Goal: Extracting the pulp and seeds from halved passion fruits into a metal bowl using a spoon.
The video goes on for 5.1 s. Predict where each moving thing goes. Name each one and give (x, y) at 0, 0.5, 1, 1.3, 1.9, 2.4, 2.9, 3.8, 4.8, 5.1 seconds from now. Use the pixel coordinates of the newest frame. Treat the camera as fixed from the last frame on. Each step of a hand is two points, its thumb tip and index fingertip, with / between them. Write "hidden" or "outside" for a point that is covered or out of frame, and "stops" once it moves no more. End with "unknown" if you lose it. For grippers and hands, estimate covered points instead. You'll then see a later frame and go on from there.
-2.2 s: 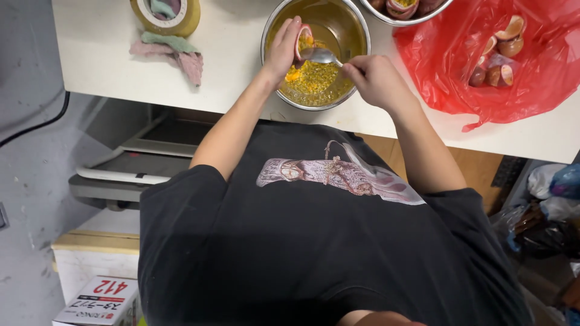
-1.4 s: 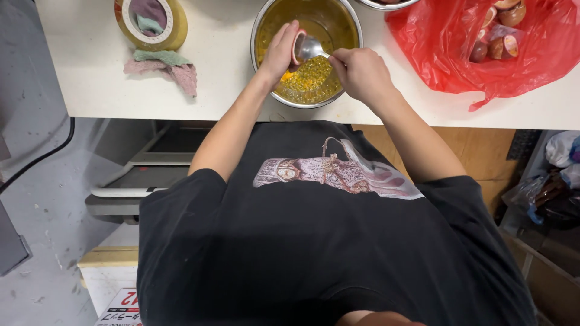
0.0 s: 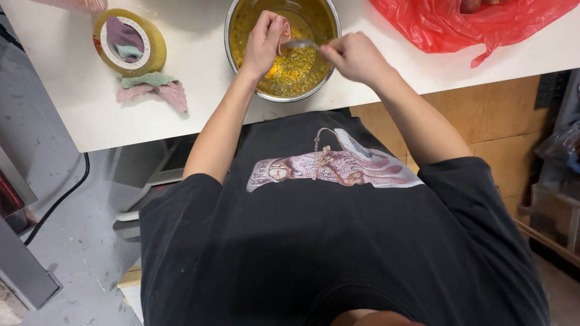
metal spoon: (301, 43) (296, 39) (296, 47) (293, 54) (296, 53) (293, 38) (291, 53) (308, 40) (299, 57) (319, 58)
passion fruit half: (284, 34) (284, 33) (283, 39) (284, 41) (283, 47) (284, 39) (284, 38) (283, 33) (276, 48) (283, 38)
left hand: (279, 19)/(283, 26) (275, 15)/(283, 18) (272, 21)/(281, 24) (276, 22)/(280, 30) (273, 23)/(279, 37) (270, 16)/(276, 30) (274, 18)/(276, 28) (273, 13)/(275, 25) (267, 28)/(268, 42) (290, 50)/(271, 32)
right hand: (320, 52)/(321, 60) (317, 47)/(323, 55) (318, 59)/(320, 61) (312, 65)/(316, 66) (315, 60)/(317, 63) (313, 48)/(314, 60) (312, 57)/(314, 72) (327, 53)/(332, 56) (318, 64)/(324, 68) (340, 70)/(340, 74)

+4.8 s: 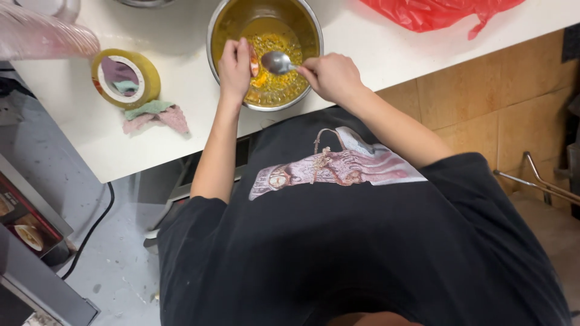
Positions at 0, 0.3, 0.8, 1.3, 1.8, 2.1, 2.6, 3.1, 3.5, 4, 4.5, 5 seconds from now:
metal spoon: (279, 63) (299, 62) (376, 57) (379, 41) (373, 8) (333, 13) (295, 42) (295, 45) (299, 57) (298, 68) stops
passion fruit half: (252, 62) (255, 52) outside outside stops
passion fruit half: hidden hidden outside outside outside (278, 22) (279, 58) (282, 58) (279, 59) (283, 61) (286, 68) (282, 67)
left hand: (243, 41)/(248, 53) (269, 58)/(248, 44) outside outside outside (295, 31)/(270, 3) (297, 64)/(275, 40) (296, 65)/(277, 40) (291, 67)/(275, 43) (295, 74)/(285, 48) (300, 76)/(288, 51) (291, 76)/(283, 50)
right hand: (299, 68)/(307, 70) (321, 70)/(323, 73) (392, 69)/(389, 75) (400, 51)/(397, 58) (391, 35)/(387, 41) (360, 34)/(352, 34) (331, 53)/(324, 44) (329, 58)/(324, 51) (331, 67)/(328, 64) (329, 75)/(323, 68) (321, 72)/(323, 71) (318, 72)/(321, 71)

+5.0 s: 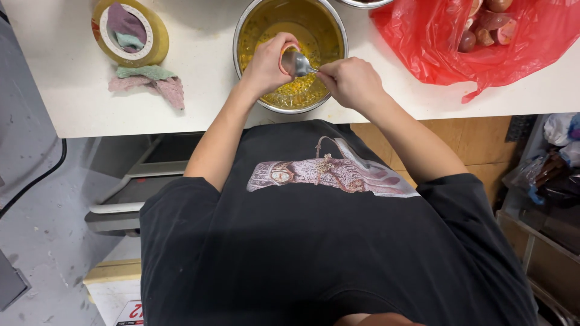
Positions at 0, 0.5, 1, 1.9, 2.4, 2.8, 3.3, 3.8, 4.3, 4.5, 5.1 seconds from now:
metal spoon: (301, 65) (300, 60) (300, 66) (301, 65) (301, 57) (299, 56) (301, 56) (299, 66) (310, 64) (310, 68) (311, 55)
passion fruit half: (288, 60) (288, 58) (285, 54) (287, 53) (282, 51) stops
left hand: (294, 72)/(294, 44) (296, 75)/(292, 47) (292, 70)/(287, 42) (292, 63)/(289, 40) (289, 61)/(284, 37) (290, 66)/(285, 40) (292, 67)/(286, 39) (292, 64)/(285, 36) (293, 65)/(283, 35) (291, 61)/(282, 34) (289, 62)/(283, 36)
right hand: (321, 74)/(324, 74) (321, 69)/(325, 67) (321, 77)/(321, 74) (323, 73)/(322, 73) (320, 75)/(317, 68) (321, 71)/(316, 65) (319, 68)/(318, 63) (319, 76)/(314, 80) (327, 78)/(325, 75) (326, 81)/(325, 77) (329, 71)/(328, 67)

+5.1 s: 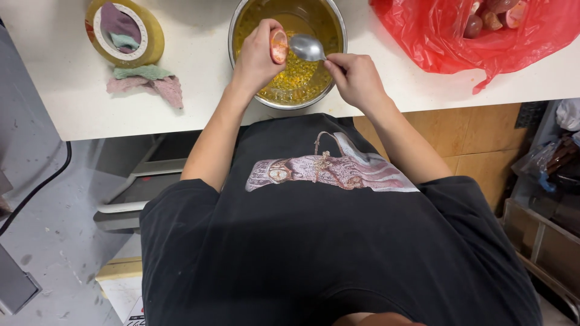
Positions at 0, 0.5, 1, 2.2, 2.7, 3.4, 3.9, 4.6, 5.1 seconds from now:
metal spoon: (308, 49) (301, 54) (303, 47) (312, 70) (279, 64) (257, 56) stops
passion fruit half: (278, 46) (279, 46) (287, 50) (286, 46) (253, 40) (247, 39) (240, 38) (241, 38) (244, 41)
left hand: (286, 57)/(279, 30) (291, 62)/(282, 31) (294, 57)/(289, 33) (285, 58)/(284, 28) (244, 49)/(250, 27) (239, 52)/(244, 36) (240, 51)/(240, 20) (239, 54)/(242, 21) (239, 57)/(242, 23)
right hand: (326, 64)/(326, 60) (320, 65)/(321, 64) (320, 61)/(320, 64) (330, 77)/(329, 74) (302, 72)/(301, 68) (272, 72)/(271, 67) (277, 73)/(276, 68) (273, 71)/(273, 67) (270, 71)/(270, 66)

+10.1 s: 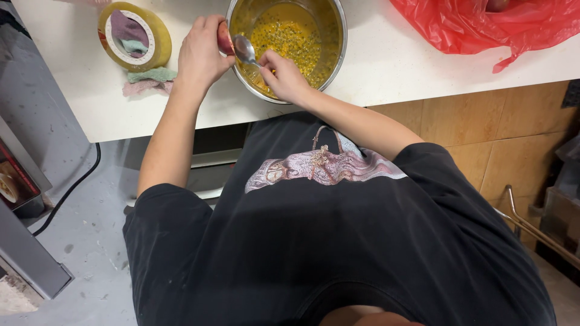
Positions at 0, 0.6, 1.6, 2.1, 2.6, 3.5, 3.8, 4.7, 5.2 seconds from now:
metal spoon: (246, 51) (255, 60) (342, 72) (322, 67) (334, 70) (371, 11) (360, 14) (312, 33) (318, 41)
passion fruit half: (225, 38) (222, 35) outside (548, 9) stops
passion fruit half: hidden hidden hidden outside outside (302, 15) (301, 24) (297, 41) (295, 41)
left hand: (234, 54)/(224, 22) (236, 55)/(221, 19) (423, 22)/outside outside outside (280, 8)/outside (278, 16)/(301, 11) (282, 21)/(302, 24) (283, 21)/(303, 28)
right hand: (262, 69)/(263, 65) (269, 72)/(269, 69) (351, 88)/(350, 84) (351, 85)/(352, 79) (347, 84)/(344, 81) (363, 40)/(377, 25) (382, 34)/(382, 31) (343, 50)/(338, 40) (346, 54)/(343, 47)

